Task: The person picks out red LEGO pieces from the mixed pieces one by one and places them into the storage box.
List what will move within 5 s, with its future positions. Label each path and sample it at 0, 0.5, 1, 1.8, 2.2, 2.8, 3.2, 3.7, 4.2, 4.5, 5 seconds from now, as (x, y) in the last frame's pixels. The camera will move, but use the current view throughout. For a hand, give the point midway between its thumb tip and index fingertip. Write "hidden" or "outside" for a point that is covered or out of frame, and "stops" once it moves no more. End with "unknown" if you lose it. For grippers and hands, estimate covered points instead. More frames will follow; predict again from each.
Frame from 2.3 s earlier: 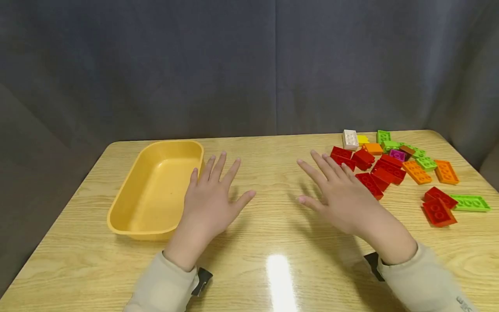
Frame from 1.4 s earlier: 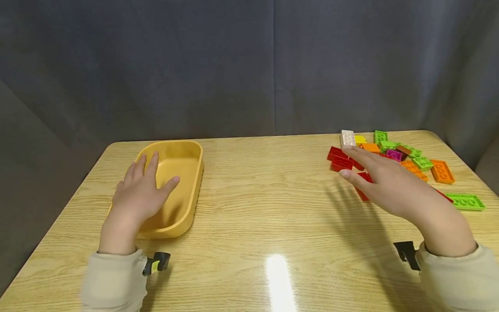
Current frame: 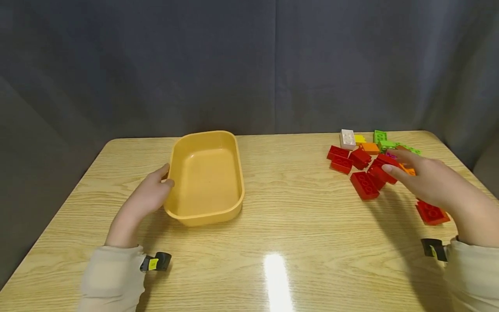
yellow plastic storage box: (205, 178) (237, 174) (257, 172) (264, 163) (263, 157) (272, 165) stops
left hand: (177, 168) (204, 170) (225, 173) (228, 176) (231, 178) (230, 179) (230, 183) (233, 184) stops
right hand: (380, 159) (382, 161) (387, 156) (385, 160) (382, 163) (379, 162) (364, 166) (347, 177) (345, 184) (343, 185) (346, 191)

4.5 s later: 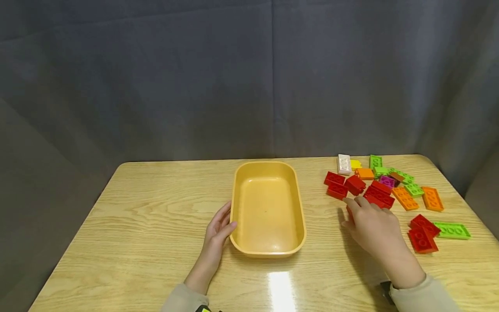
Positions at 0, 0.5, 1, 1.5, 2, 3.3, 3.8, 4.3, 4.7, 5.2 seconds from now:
yellow plastic storage box: (267, 209) (267, 209) (267, 209) (267, 209) (267, 209) (267, 209) (273, 210) (277, 212) (283, 211) (284, 213)
red rectangular LEGO brick: (356, 214) (355, 216) (354, 216) (356, 216) (355, 216) (332, 212) (315, 221) (307, 227) (307, 228) (306, 233)
left hand: (236, 208) (237, 208) (237, 209) (237, 208) (238, 208) (238, 209) (241, 210) (245, 210) (250, 212) (251, 213)
right hand: (338, 209) (341, 215) (342, 214) (345, 213) (343, 212) (319, 206) (304, 213) (295, 217) (296, 219) (295, 224)

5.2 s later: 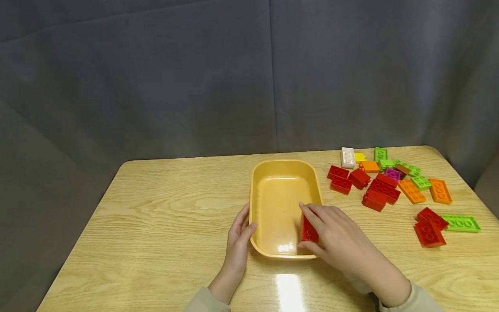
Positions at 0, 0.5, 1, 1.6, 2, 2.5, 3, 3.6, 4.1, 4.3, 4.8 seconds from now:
red rectangular LEGO brick: (310, 229) (303, 238) stops
short red LEGO brick: (430, 234) (430, 234) (430, 234) (430, 234) (430, 234) (430, 234) (430, 234) (426, 236) (425, 236) (424, 235) (418, 236)
right hand: (298, 220) (299, 222) (313, 214) (360, 229) (389, 233) (409, 234) (413, 234) (412, 232) (410, 229) (410, 228) (402, 231)

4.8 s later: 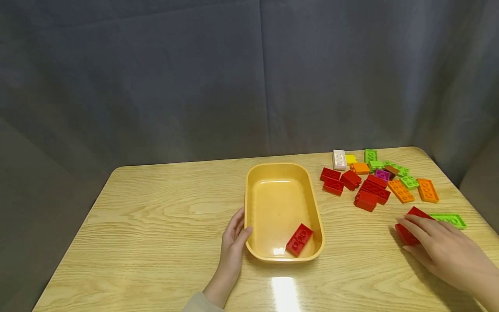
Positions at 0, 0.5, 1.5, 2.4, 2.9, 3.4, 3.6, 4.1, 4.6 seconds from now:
short red LEGO brick: (407, 234) (388, 232) (349, 223) (318, 205) (314, 213) (307, 227) (310, 226) (306, 228) (306, 228)
right hand: (393, 230) (375, 229) (338, 218) (310, 203) (303, 210) (298, 224) (300, 222) (308, 217) (332, 205)

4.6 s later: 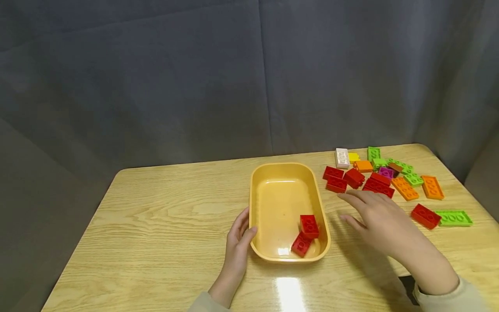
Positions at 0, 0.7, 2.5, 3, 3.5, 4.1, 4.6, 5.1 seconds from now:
red curved LEGO brick: (426, 217) hidden hidden hidden (411, 207) (399, 203) (383, 201) (365, 201)
right hand: (335, 203) (364, 197) unknown

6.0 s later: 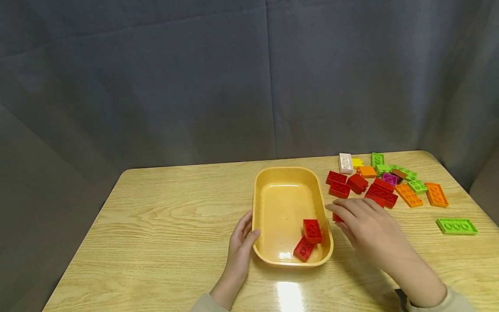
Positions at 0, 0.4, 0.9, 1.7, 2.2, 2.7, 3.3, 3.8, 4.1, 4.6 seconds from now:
red curved LEGO brick: (338, 217) (326, 225) (315, 227) (311, 235) (302, 235) (275, 235) stops
right hand: (329, 212) (319, 217) (312, 224) (302, 235) (302, 236) (310, 226) (332, 207) (345, 206) (351, 205) (359, 205)

